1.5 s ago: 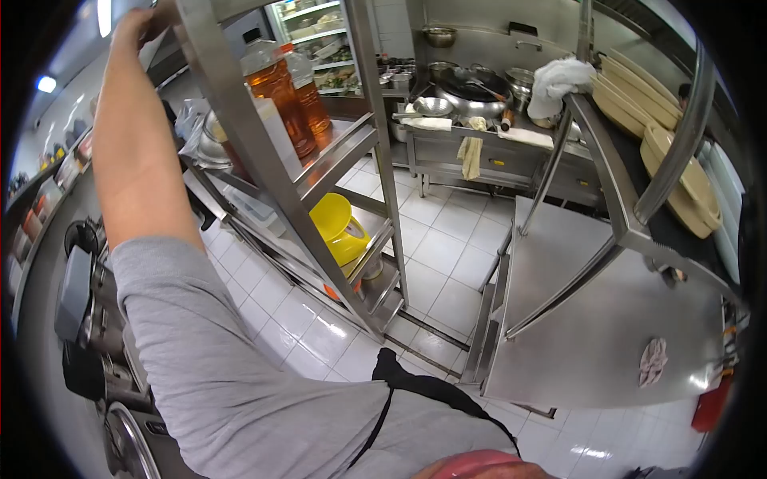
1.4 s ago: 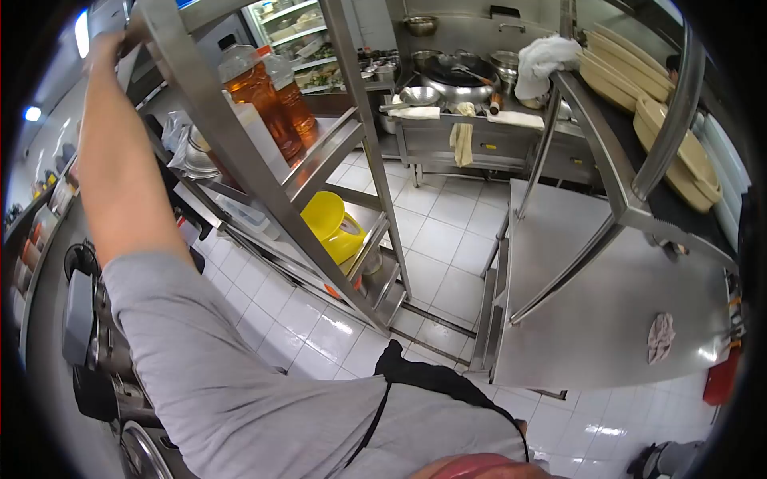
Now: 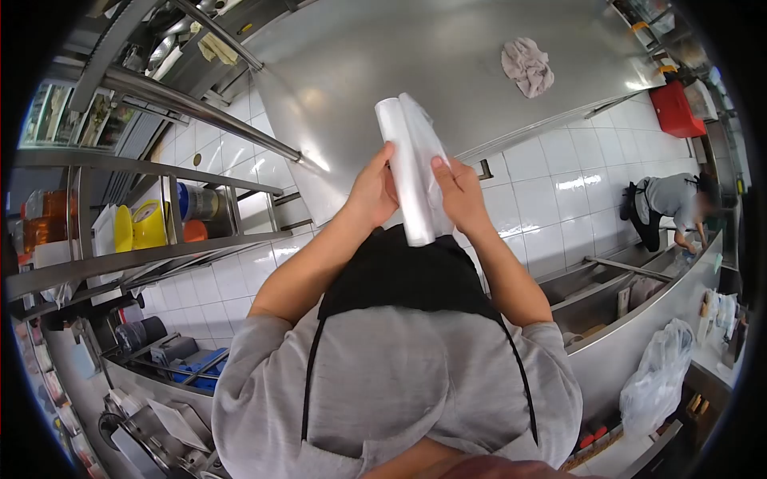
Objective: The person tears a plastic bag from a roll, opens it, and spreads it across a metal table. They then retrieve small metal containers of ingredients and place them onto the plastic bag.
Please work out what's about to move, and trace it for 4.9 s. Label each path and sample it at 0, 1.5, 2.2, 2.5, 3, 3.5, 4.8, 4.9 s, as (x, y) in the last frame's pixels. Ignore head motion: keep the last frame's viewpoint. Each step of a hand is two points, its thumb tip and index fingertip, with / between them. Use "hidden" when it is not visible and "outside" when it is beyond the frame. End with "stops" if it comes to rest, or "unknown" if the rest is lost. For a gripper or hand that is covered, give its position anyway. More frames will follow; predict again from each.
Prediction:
roll of clear plastic bags: (405, 171) (401, 146) (397, 141) (393, 145) (391, 103) (414, 142) hidden hidden
clear plastic bag: (431, 162) (489, 218) (488, 188) (488, 194) (465, 173) (501, 233) (470, 245) (473, 248)
left hand: (392, 145)/(412, 149) (423, 142)/(443, 110) (419, 132)/(431, 105) (419, 124)/(430, 105) (387, 47)/(385, 46) (361, 80)/(382, 84) unknown
right hand: (434, 161)/(428, 165) (547, 191)/(566, 144) (534, 195)/(538, 202) (547, 197)/(548, 206) (508, 190)/(515, 192) (435, 211)/(448, 183) (470, 215)/(467, 213) (475, 217)/(472, 217)

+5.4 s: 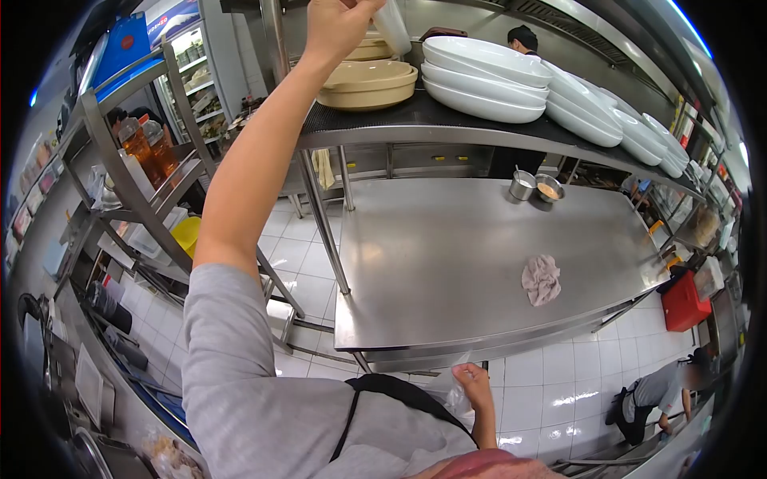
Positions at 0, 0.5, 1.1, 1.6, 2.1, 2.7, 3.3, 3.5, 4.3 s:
roll of clear plastic bags: (391, 26) (414, 43) hidden hidden hidden hidden hidden hidden hidden
clear plastic bag: (449, 393) (453, 403) (458, 374) (411, 356) (270, 308) (254, 269) (245, 257) (244, 250) (303, 213)
left hand: outside (416, 24)/outside (427, 205)/(438, 166) (393, 351)/(398, 345) (242, 276)/(245, 278) (249, 271)/(261, 261) (219, 237)/(223, 243) (234, 220)/(235, 231) (324, 201)/(329, 202)
right hand: (455, 371)/(455, 372) (447, 385)/(446, 387) (471, 375)/(469, 369) (444, 342)/(439, 332) (314, 317)/(316, 324) (257, 243)/(264, 236) (282, 258)/(285, 265) (274, 253)/(276, 258) (310, 221)/(311, 221)

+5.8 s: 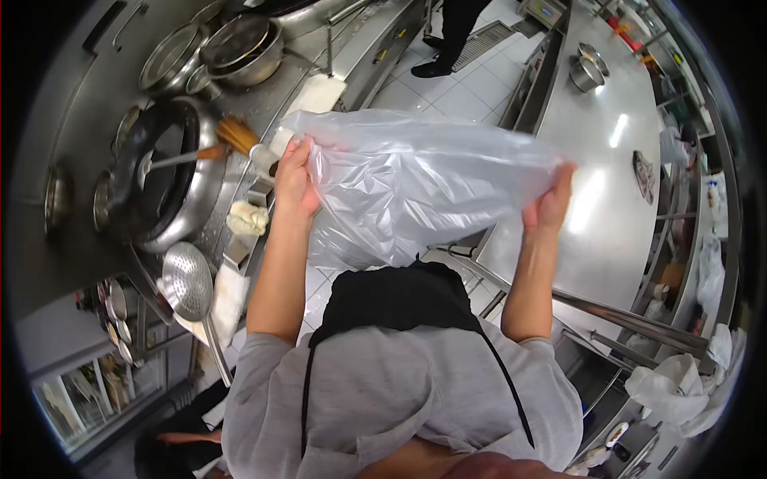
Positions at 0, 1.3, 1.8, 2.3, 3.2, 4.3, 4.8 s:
clear plastic bag: (407, 180) (442, 199) (463, 229) (440, 253) (418, 266) (424, 242) (407, 249)
left hand: (311, 139)/(320, 133) (363, 159)/(380, 151) (401, 214)/(419, 208) (412, 193)/(426, 193) (333, 111)/(364, 119) (352, 197)/(399, 190) (335, 128)/(368, 135)
right hand: (564, 166)/(541, 147) (481, 241)/(499, 229) (477, 266)/(471, 248) (446, 273)/(455, 265) (446, 303)/(461, 286) (498, 287)/(496, 280) (483, 287)/(478, 282)

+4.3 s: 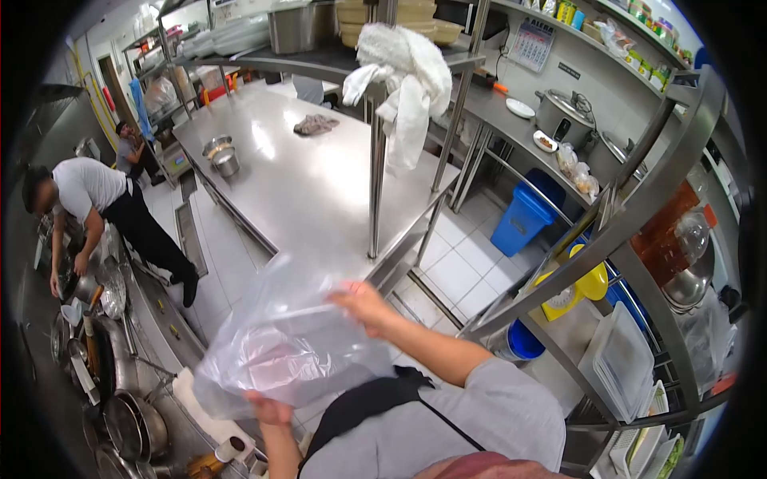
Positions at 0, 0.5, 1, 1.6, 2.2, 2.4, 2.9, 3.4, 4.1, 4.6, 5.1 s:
clear plastic bag: (288, 347) (296, 361) (283, 348) (308, 356) (298, 383) (281, 378) (301, 369) (286, 355) (321, 365) (324, 311) (307, 344)
left hand: (245, 388)/(252, 355) (200, 382)/(212, 363) (176, 386)/(193, 364) (248, 381)/(266, 357) (214, 386)/(228, 391) (209, 382)/(222, 385) (234, 386)/(230, 395) (205, 365)/(208, 362) (247, 367)/(230, 335) (254, 359)/(262, 346) (204, 382)/(219, 372)
right hand: (332, 295)/(329, 296) (335, 307)/(335, 310) (333, 278)/(329, 276) (318, 287)/(306, 304) (337, 322)/(336, 328) (335, 321)/(334, 325) (310, 324)/(316, 329) (297, 314)/(312, 331) (311, 345)/(304, 339) (393, 247)/(384, 213) (337, 271)/(325, 263)

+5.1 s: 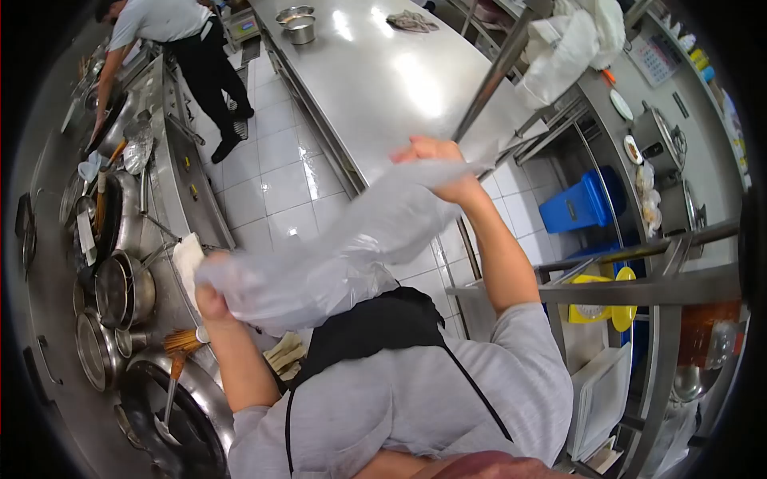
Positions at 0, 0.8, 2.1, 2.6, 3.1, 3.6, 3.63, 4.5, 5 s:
clear plastic bag: (342, 249) (310, 272) (317, 260) (338, 265) (278, 266) (245, 270) (234, 275) (299, 265) (352, 287)
left hand: (205, 264)/(225, 255) (279, 254)/(279, 253) (177, 280)/(170, 262) (302, 258)/(275, 219) (158, 250)/(163, 246) (103, 267)/(108, 258) (103, 281)/(104, 269) (167, 283)/(183, 287) (231, 301)/(232, 290)
right hand: (406, 176)/(395, 162) (294, 258)/(289, 246) (459, 190)/(458, 184) (364, 270)/(364, 265) (358, 182)/(351, 165) (309, 94)/(317, 100) (313, 103)/(317, 108) (423, 204)/(421, 201) (473, 228)/(467, 227)

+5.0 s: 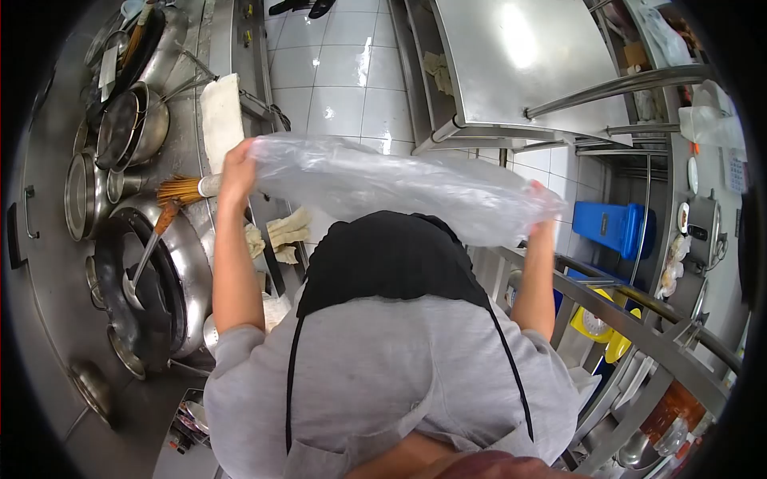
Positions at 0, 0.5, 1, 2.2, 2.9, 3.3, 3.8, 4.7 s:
clear plastic bag: (401, 186) (406, 184) (420, 168) (340, 180) (329, 253) (364, 305) (342, 309) (374, 311)
left hand: (255, 155)/(261, 143) (272, 155)/(273, 150) (281, 139)/(290, 118) (248, 252)/(234, 248) (237, 338)/(216, 317) (261, 326)/(260, 313) (214, 362)/(203, 339) (242, 329)/(223, 308)
right hand: (539, 188)/(532, 184) (525, 219)/(532, 214) (522, 199)/(520, 196) (483, 144)/(466, 148) (504, 132)/(515, 113) (427, 204)/(420, 184) (558, 171)/(571, 163) (542, 205)/(549, 198)

